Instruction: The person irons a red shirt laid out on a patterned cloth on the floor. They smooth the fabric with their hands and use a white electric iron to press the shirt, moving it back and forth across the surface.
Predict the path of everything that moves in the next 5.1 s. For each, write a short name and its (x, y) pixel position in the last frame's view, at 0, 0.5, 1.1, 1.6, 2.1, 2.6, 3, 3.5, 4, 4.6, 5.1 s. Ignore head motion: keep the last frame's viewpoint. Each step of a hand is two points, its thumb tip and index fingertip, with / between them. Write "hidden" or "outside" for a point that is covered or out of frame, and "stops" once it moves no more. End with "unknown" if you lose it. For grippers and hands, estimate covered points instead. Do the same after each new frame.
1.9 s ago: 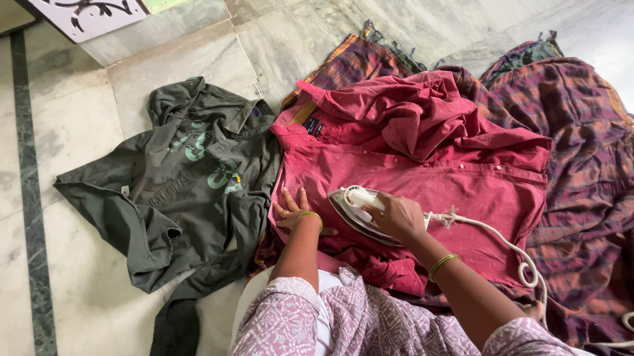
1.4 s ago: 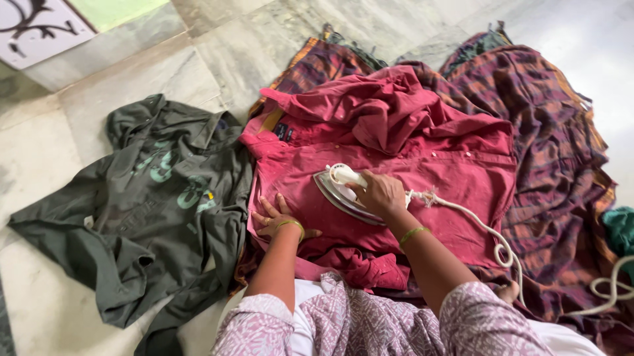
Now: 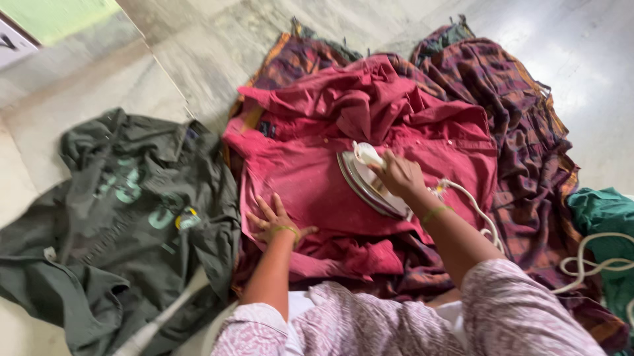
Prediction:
white electric iron: (374, 184) (374, 181) (374, 181) (374, 181) (382, 177) (431, 168) (439, 177) (438, 181) (404, 183) (439, 174) (463, 172)
red shirt: (362, 166) (362, 166) (362, 166) (362, 166) (362, 166) (362, 166) (362, 166) (366, 162) (381, 158) stops
purple and orange patterned cloth: (515, 129) (516, 91) (514, 103) (537, 108) stops
left hand: (317, 232)/(274, 194) (316, 235)/(269, 197) (314, 232)/(268, 194) (316, 232)/(270, 197) (306, 248)/(280, 206) (306, 250)/(279, 207) (334, 179)/(321, 171) (317, 125)/(316, 126) (368, 188)/(353, 145) (366, 192)/(350, 146) (366, 193)/(348, 146)
right hand: (369, 172)/(387, 165) (497, 128)/(518, 119) (544, 154)/(566, 141) (427, 154)/(432, 150) (393, 168)/(399, 159) (441, 160)/(448, 152) (443, 163)/(459, 159) (433, 163)/(448, 164) (399, 164)/(413, 159) (434, 152)/(446, 153) (463, 149)/(472, 160)

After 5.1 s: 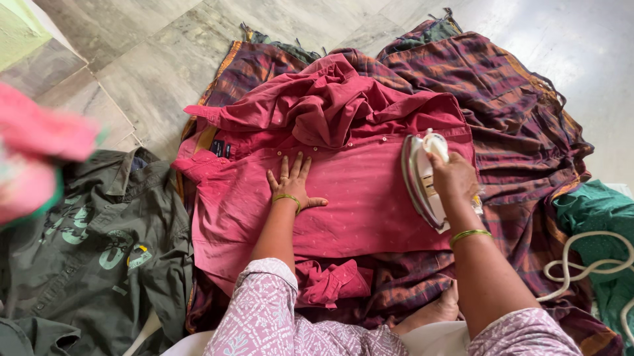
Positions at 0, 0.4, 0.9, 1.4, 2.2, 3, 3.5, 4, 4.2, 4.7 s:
white electric iron: (429, 180) (440, 188) (474, 194) (492, 192) (491, 186) stops
red shirt: (332, 174) (332, 174) (332, 174) (332, 174) (339, 168) (338, 164) (329, 157) (335, 153) (335, 158) (330, 161)
left hand: (327, 206)/(307, 156) (327, 206)/(308, 157) (329, 206)/(310, 156) (315, 206)/(299, 168) (235, 217)/(233, 214) (230, 210)/(234, 206) (227, 208)/(228, 199) (295, 253)/(251, 227) (294, 240)/(264, 230) (274, 250)/(263, 239)
right hand: (428, 154)/(439, 165) (441, 162)/(458, 169) (480, 166)/(494, 176) (468, 169)/(501, 161) (416, 201)/(409, 197) (455, 174)/(454, 166) (440, 184)/(452, 183) (427, 186)/(447, 178) (430, 178)/(443, 176) (447, 189)/(451, 184)

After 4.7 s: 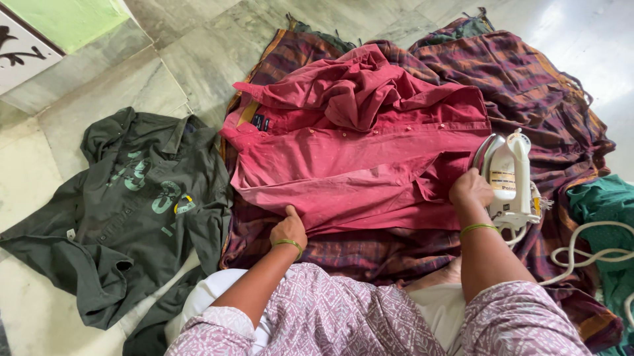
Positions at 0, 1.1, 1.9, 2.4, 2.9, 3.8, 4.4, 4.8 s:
left hand: (298, 225)/(289, 215) (267, 178)/(270, 171) (314, 222)/(314, 218) (314, 233)/(306, 219) (302, 199)/(283, 175) (272, 184)/(270, 167) (270, 185)/(277, 177) (260, 191)/(266, 191)
right hand: (466, 185)/(471, 181) (421, 160)/(420, 155) (422, 190)/(416, 182) (435, 178)/(436, 179) (451, 180)/(452, 179) (459, 165)/(488, 140) (420, 178)/(425, 154) (430, 252)/(428, 242)

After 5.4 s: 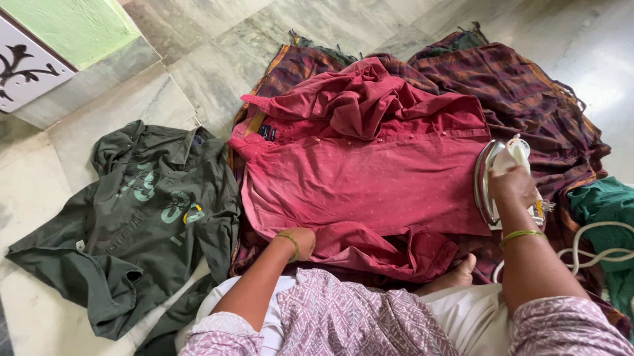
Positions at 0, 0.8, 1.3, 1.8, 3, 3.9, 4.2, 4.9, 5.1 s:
white electric iron: (505, 185) (447, 172) (354, 216) (405, 199) (486, 192) (521, 178) (516, 178) (506, 175) (506, 175)
red shirt: (361, 168) (359, 166) (360, 169) (360, 169) (360, 169) (360, 169) (360, 169) (345, 163) (341, 163)
left hand: (309, 250)/(311, 251) (306, 241)/(301, 234) (294, 243)/(291, 235) (299, 252)/(291, 242) (296, 254)/(292, 243) (306, 261)/(292, 247) (310, 244)/(291, 243) (261, 111)/(259, 109) (246, 117)/(244, 113)
right hand: (488, 172)/(512, 174) (437, 162)/(453, 166) (345, 211)/(358, 200) (401, 190)/(418, 186) (491, 176)/(507, 186) (527, 164)/(542, 183) (523, 163)/(550, 166) (402, 127)/(401, 117) (440, 108)/(440, 102)

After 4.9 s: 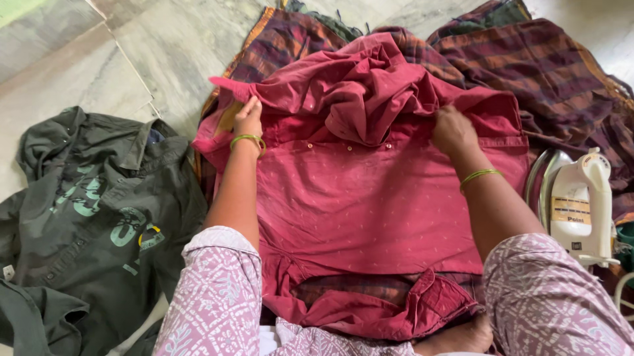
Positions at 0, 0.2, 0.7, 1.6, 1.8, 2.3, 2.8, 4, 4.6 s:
red shirt: (367, 183) (364, 190) (376, 199) (375, 195) (371, 200) (380, 203) (376, 197) (380, 202) (351, 188)
left hand: (260, 102)/(257, 97) (241, 111)/(239, 104) (267, 137)/(258, 124) (261, 154)/(251, 138) (265, 163)/(263, 150) (304, 122)/(287, 121) (302, 119)/(285, 124) (262, 108)/(223, 83) (328, 285)/(320, 263)
right hand: (436, 131)/(435, 117) (492, 114)/(494, 107) (466, 160)/(480, 163) (434, 161)/(442, 150) (490, 147)/(510, 135) (496, 184)/(509, 169) (488, 191)/(498, 178) (479, 195)/(484, 188) (474, 175)/(524, 147)

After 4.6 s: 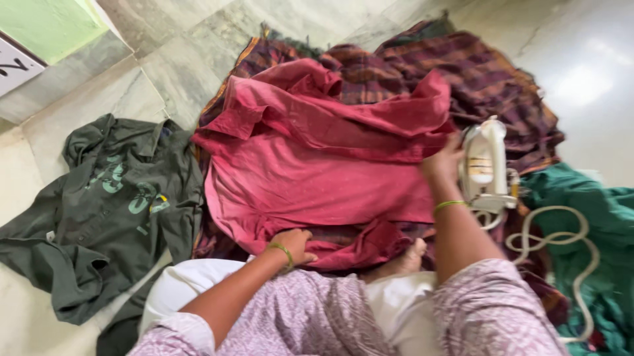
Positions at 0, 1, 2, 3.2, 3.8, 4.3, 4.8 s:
red shirt: (325, 163) (367, 173) (372, 185) (358, 183) (357, 179) (351, 178) (350, 172)
left hand: (313, 258)/(306, 241) (318, 252)/(320, 235) (252, 168)/(238, 148) (275, 131)/(263, 129) (349, 136)/(346, 123) (348, 135)/(350, 128) (342, 123)/(352, 106)
right hand: (428, 159)/(461, 133) (452, 207)/(450, 208) (476, 165)/(476, 163) (466, 146)/(484, 140) (479, 119)/(481, 123) (460, 123)/(465, 112) (482, 98)/(489, 93)

